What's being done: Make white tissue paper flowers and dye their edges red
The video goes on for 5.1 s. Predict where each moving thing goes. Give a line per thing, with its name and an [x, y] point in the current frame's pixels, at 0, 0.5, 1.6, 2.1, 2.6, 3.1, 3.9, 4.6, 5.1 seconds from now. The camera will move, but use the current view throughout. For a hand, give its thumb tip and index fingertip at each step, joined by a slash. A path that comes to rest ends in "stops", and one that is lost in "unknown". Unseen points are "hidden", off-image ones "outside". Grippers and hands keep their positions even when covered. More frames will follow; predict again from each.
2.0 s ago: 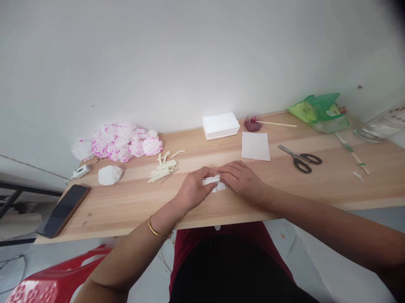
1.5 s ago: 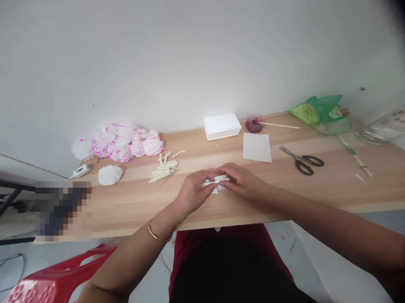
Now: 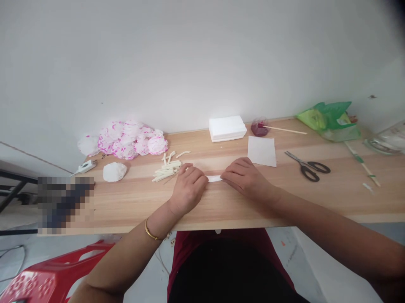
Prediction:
pleated white tissue paper: [214, 178] [213, 181] [214, 179] [217, 179] [220, 186] [218, 187] [219, 186] [221, 187] [223, 185]
left hand: [205, 181]/[207, 185] [203, 190]/[203, 192] [199, 180]/[201, 182] [214, 190]/[219, 188] [215, 196]/[217, 197] [220, 194]/[217, 192] [221, 194]/[215, 193] [218, 191]/[219, 186] [215, 187]/[216, 189]
right hand: [225, 178]/[222, 181] [223, 185]/[224, 187] [226, 182]/[231, 181] [228, 181]/[229, 181] [230, 191]/[225, 192] [227, 189]/[227, 192] [228, 190]/[230, 193] [225, 186]/[220, 188] [227, 182]/[224, 184]

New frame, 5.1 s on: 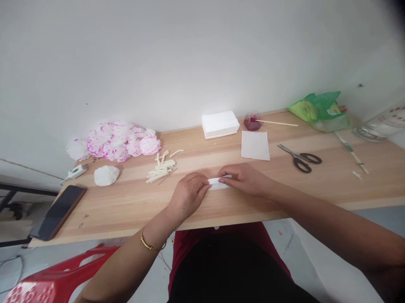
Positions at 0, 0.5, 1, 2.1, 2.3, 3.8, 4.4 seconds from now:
left hand: [209, 185]/[210, 187] [202, 184]/[206, 182] [210, 185]/[212, 179] [201, 184]/[204, 185] [203, 186]/[203, 189] [208, 188]/[208, 189] [210, 189]/[211, 189]
right hand: [221, 179]/[218, 181] [220, 181]/[215, 181] [216, 182]/[212, 182] [219, 178]/[220, 183] [222, 181]/[222, 186] [222, 185]/[222, 186] [215, 190]/[212, 187]

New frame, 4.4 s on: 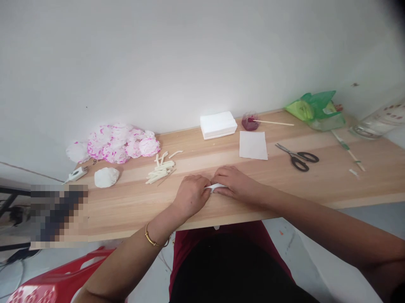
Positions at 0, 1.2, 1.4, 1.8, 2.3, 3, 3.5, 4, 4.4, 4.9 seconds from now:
pleated white tissue paper: [215, 187] [211, 180] [210, 183] [210, 184] [210, 184] [213, 182] [213, 184] stops
left hand: [209, 189]/[210, 189] [203, 184]/[203, 186] [203, 188]/[203, 190] [201, 189]/[201, 192] [202, 185]/[195, 191] [200, 186]/[205, 183] [202, 186]/[203, 187] stops
right hand: [214, 190]/[211, 187] [217, 180]/[216, 180] [218, 185]/[219, 187] [220, 182]/[222, 185] [221, 181]/[227, 183] [224, 181]/[220, 175] [223, 182]/[225, 185] [224, 184]/[221, 188] [222, 186]/[223, 190] [222, 185]/[225, 188]

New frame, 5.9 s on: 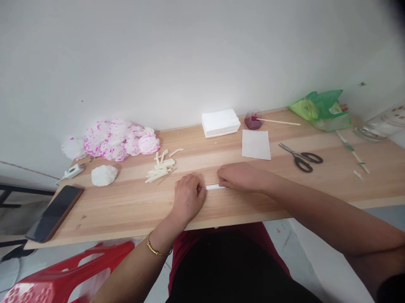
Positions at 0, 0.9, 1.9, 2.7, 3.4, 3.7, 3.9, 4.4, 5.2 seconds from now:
pleated white tissue paper: [215, 187] [212, 187] [207, 161] [201, 142] [202, 149] stops
left hand: [202, 188]/[201, 189] [201, 189]/[200, 188] [198, 178]/[196, 170] [212, 149]/[211, 143] [199, 143]/[201, 145] [194, 140]/[195, 147] [192, 141]/[196, 145] [187, 139]/[192, 140] [204, 148]/[205, 148]
right hand: [221, 182]/[226, 185] [225, 185]/[224, 184] [228, 170]/[227, 169] [212, 153]/[215, 151] [212, 157]/[214, 155] stops

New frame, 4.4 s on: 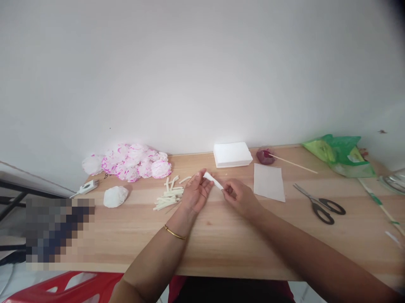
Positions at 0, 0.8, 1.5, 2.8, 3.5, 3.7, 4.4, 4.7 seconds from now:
pleated white tissue paper: [214, 181] [212, 183] [214, 181] [217, 183] [223, 187] stops
left hand: [200, 172]/[205, 172] [216, 185]/[217, 183] [212, 182]/[209, 175] [223, 188]/[225, 193] stops
right hand: [225, 190]/[226, 193] [224, 192]/[226, 193] [227, 192]/[227, 192] [234, 186]/[235, 186] [234, 189]/[235, 184] stops

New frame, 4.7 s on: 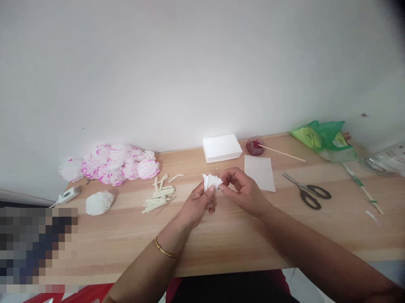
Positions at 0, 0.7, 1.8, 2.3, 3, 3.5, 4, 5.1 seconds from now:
pleated white tissue paper: [211, 183] [214, 188] [216, 189] [217, 192] [216, 192] [214, 191] [215, 193] [217, 189]
left hand: [215, 187]/[217, 189] [222, 193]/[223, 191] [218, 193]/[222, 198] [213, 189]/[223, 202] [213, 188]/[219, 198] [218, 196]/[223, 189] [222, 201]/[221, 189] [215, 194]/[219, 189]
right hand: [223, 186]/[224, 182] [222, 186]/[222, 184] [223, 188]/[218, 184] [225, 190]/[218, 185] [226, 191]/[217, 189] [226, 188]/[221, 188] [226, 190]/[225, 191] [223, 186]/[225, 188]

